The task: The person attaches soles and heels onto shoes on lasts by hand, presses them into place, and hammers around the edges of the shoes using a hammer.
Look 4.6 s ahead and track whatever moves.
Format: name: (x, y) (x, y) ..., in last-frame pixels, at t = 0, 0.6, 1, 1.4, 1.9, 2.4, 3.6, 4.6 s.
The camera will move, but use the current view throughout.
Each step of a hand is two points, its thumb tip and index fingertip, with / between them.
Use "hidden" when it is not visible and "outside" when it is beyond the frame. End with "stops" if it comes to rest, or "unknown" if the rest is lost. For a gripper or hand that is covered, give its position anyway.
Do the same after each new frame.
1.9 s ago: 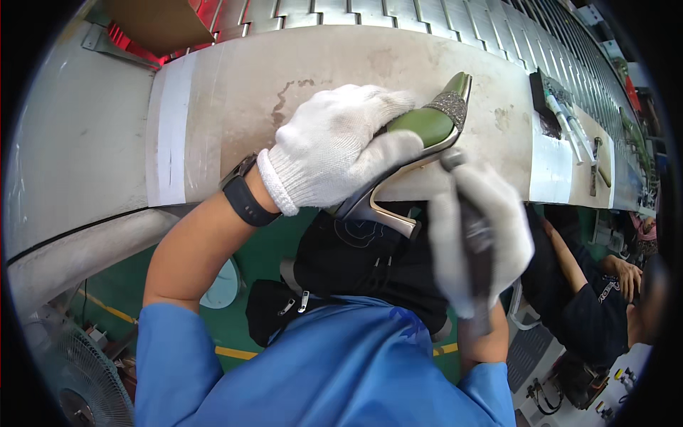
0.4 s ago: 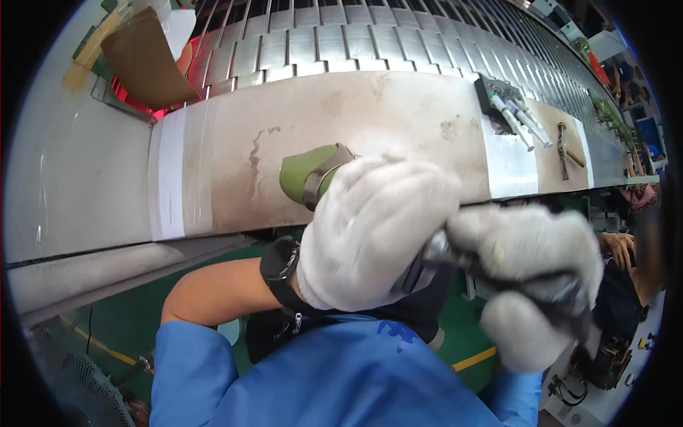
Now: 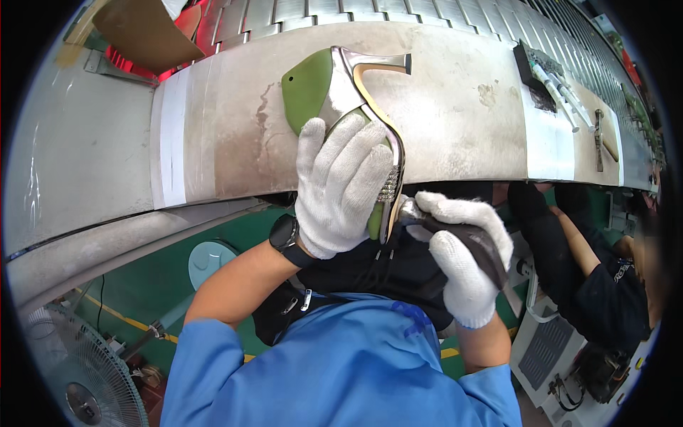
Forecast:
green-lasted high-heeled shoe with silver straps: (347, 112) (350, 122) (348, 120) (345, 116) (343, 119) (344, 119) (342, 134) (275, 106)
dark curved cobbler's hammer: (464, 237) (464, 204) (484, 196) (479, 246) (459, 257) (468, 230) (450, 80) (486, 92)
left hand: (385, 184)/(383, 151) (381, 192)/(390, 165) (383, 192)/(393, 170) (388, 189)/(400, 169) (391, 189)/(398, 171) (380, 190)/(385, 167) (393, 194)/(396, 190) (237, 172)/(237, 134)
right hand: (433, 240)/(438, 205) (454, 196)/(440, 177) (442, 206)/(444, 171) (415, 256)/(430, 212) (410, 270)/(434, 220) (436, 229)/(443, 190) (372, 67)/(370, 69) (477, 120)/(472, 86)

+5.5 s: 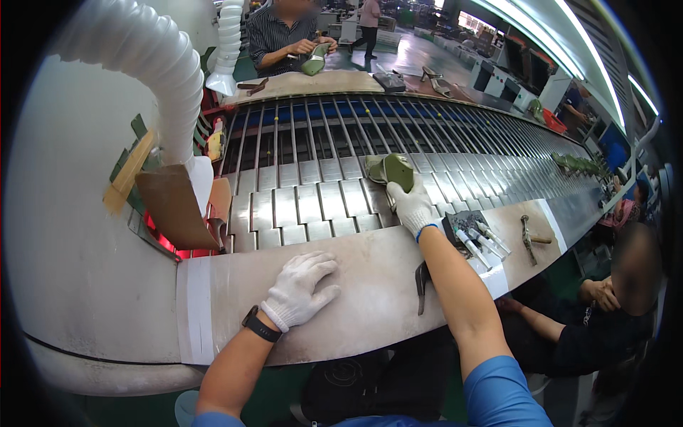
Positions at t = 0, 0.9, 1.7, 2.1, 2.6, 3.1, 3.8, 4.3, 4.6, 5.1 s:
tan sole with silver heel: (219, 208) (219, 208) (219, 208) (219, 208) (219, 208) (219, 208) (221, 209) (331, 238) (349, 220) (341, 219)
green last with silver-strapped shoe upper: (216, 142) (216, 142) (216, 142) (216, 142) (216, 142) (216, 142) (216, 142) (216, 142) (216, 142) (198, 134)
left hand: (334, 291)/(332, 266) (314, 285)/(316, 265) unknown
right hand: (389, 186)/(404, 175) (415, 259)/(421, 255) (415, 259)/(420, 257) (416, 262)/(422, 258) (420, 263)/(426, 255) (421, 263)/(425, 254) (412, 264)/(418, 257) (325, 257)/(328, 229) (349, 245)/(347, 239) (344, 259)/(341, 253)

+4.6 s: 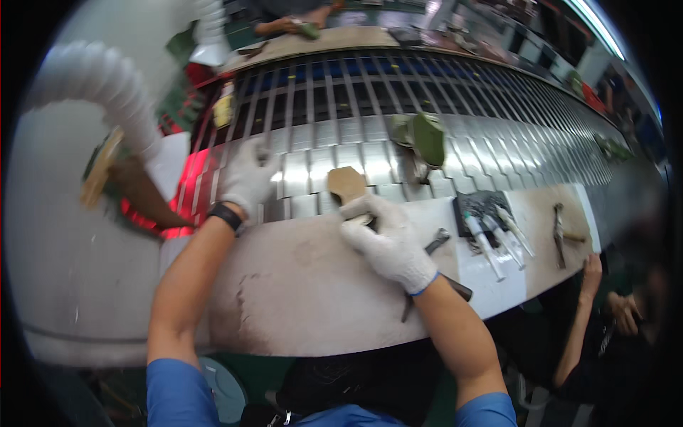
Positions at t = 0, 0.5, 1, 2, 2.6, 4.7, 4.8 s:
tan sole with silver heel: (351, 194) (343, 193) (339, 195) (346, 258) (336, 271) (306, 417) (303, 417)
green last with silver-strapped shoe upper: (223, 107) (208, 99) (211, 112) (192, 352) (182, 323) (268, 393) (246, 388)
left hand: (276, 161)/(260, 145) (220, 106)/(190, 104) (214, 130)/(189, 123) (177, 333)/(158, 301) (168, 289)/(154, 242) (214, 410)/(288, 386) (158, 388)/(311, 368)
right hand: (349, 225)/(349, 216) (339, 243)/(338, 234) (326, 230)/(331, 222) (310, 280)/(316, 280) (351, 308)/(356, 297) (304, 426)/(302, 409) (302, 426)/(299, 407)

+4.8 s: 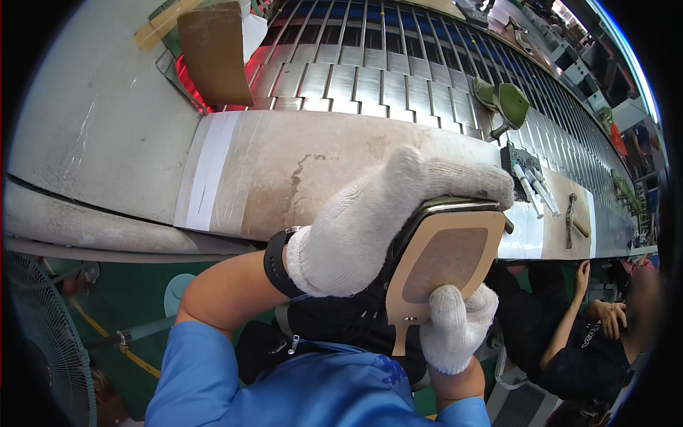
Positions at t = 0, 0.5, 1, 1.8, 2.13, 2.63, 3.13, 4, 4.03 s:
tan sole with silver heel: (440, 272) (427, 280) (425, 257) (462, 221) (459, 219) (348, 267) (306, 253) (343, 166) (340, 166)
green last with silver-strapped shoe upper: (432, 208) (462, 218) (411, 193) (419, 207) (419, 192) (382, 224) (344, 215) (380, 163) (379, 161)
left hand: (421, 146)/(495, 190) (445, 218)/(485, 201) (462, 123)/(486, 172) (470, 128)/(495, 124) (461, 187)/(486, 120) (336, 187)/(380, 168) (316, 183)/(319, 168) (356, 55)/(381, 53) (351, 55)/(375, 52)
right hand: (435, 286)/(414, 275) (414, 295)/(399, 301) (429, 279)/(401, 267) (472, 223)/(452, 201) (465, 226)/(450, 206) (353, 294)/(358, 295) (318, 281)/(326, 282) (356, 197)/(358, 209) (352, 198)/(354, 210)

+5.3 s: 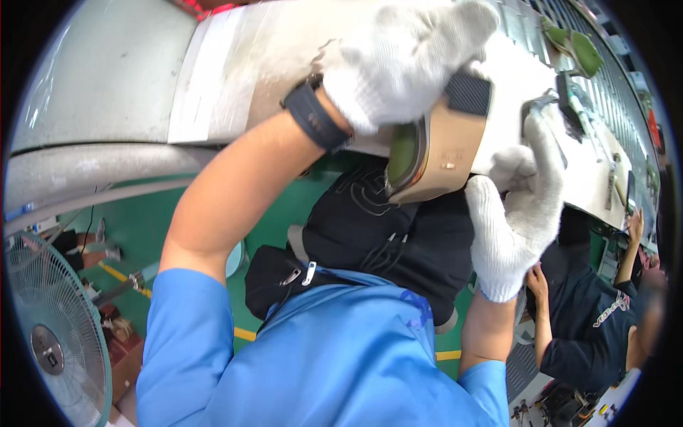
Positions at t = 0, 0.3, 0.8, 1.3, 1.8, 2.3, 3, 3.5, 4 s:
tan sole with silver heel: (448, 149) (473, 147) (463, 141) (450, 112) (451, 106) (450, 130) (471, 122) (475, 129) (476, 132)
green last with silver-strapped shoe upper: (408, 149) (419, 141) (427, 108) (421, 104) (422, 112) (424, 121) (428, 125) stops
left hand: (466, 26)/(471, 56) (477, 25)/(482, 64) outside/(472, 76) outside/(475, 77) (441, 0)/(471, 80) (482, 45)/(482, 67) (513, 37)/(511, 49) stops
right hand: (471, 173)/(519, 123) (497, 210)/(518, 164) (488, 179)/(439, 164) (476, 130)/(431, 127) (465, 124)/(425, 121) (474, 98)/(451, 115) (488, 65)/(491, 70) (470, 92)/(478, 74) (466, 90)/(476, 73)

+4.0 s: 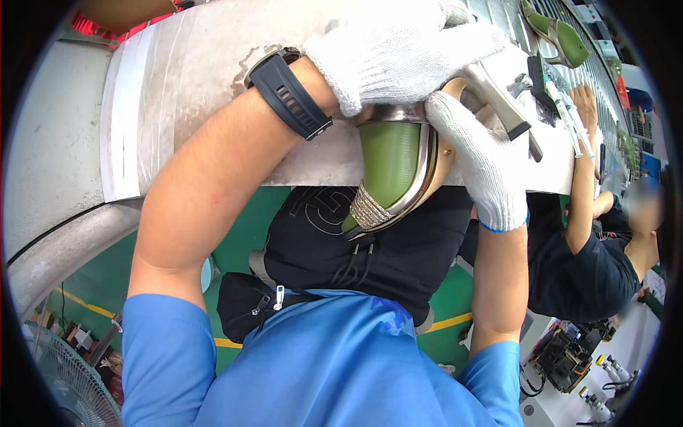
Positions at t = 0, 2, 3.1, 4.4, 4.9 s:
dark curved cobbler's hammer: (518, 91) (518, 91) (518, 91) (533, 178) (555, 144)
tan sole with silver heel: (443, 149) (403, 139) (374, 187) (463, 124) (463, 100)
green last with silver-strapped shoe upper: (390, 149) (394, 95) (396, 137) (442, 110) (443, 119)
small wooden-handled hammer: hidden (620, 262) (589, 159) stops
left hand: (500, 39)/(485, 48) (355, 163)/(351, 75) (371, 226)/(375, 142) (436, 151)/(476, 63) (427, 161)/(472, 70)
right hand: (431, 101)/(442, 73) (578, 283)/(637, 214) (412, 184)/(428, 121) (504, 162)/(506, 131) (534, 145)/(511, 118)

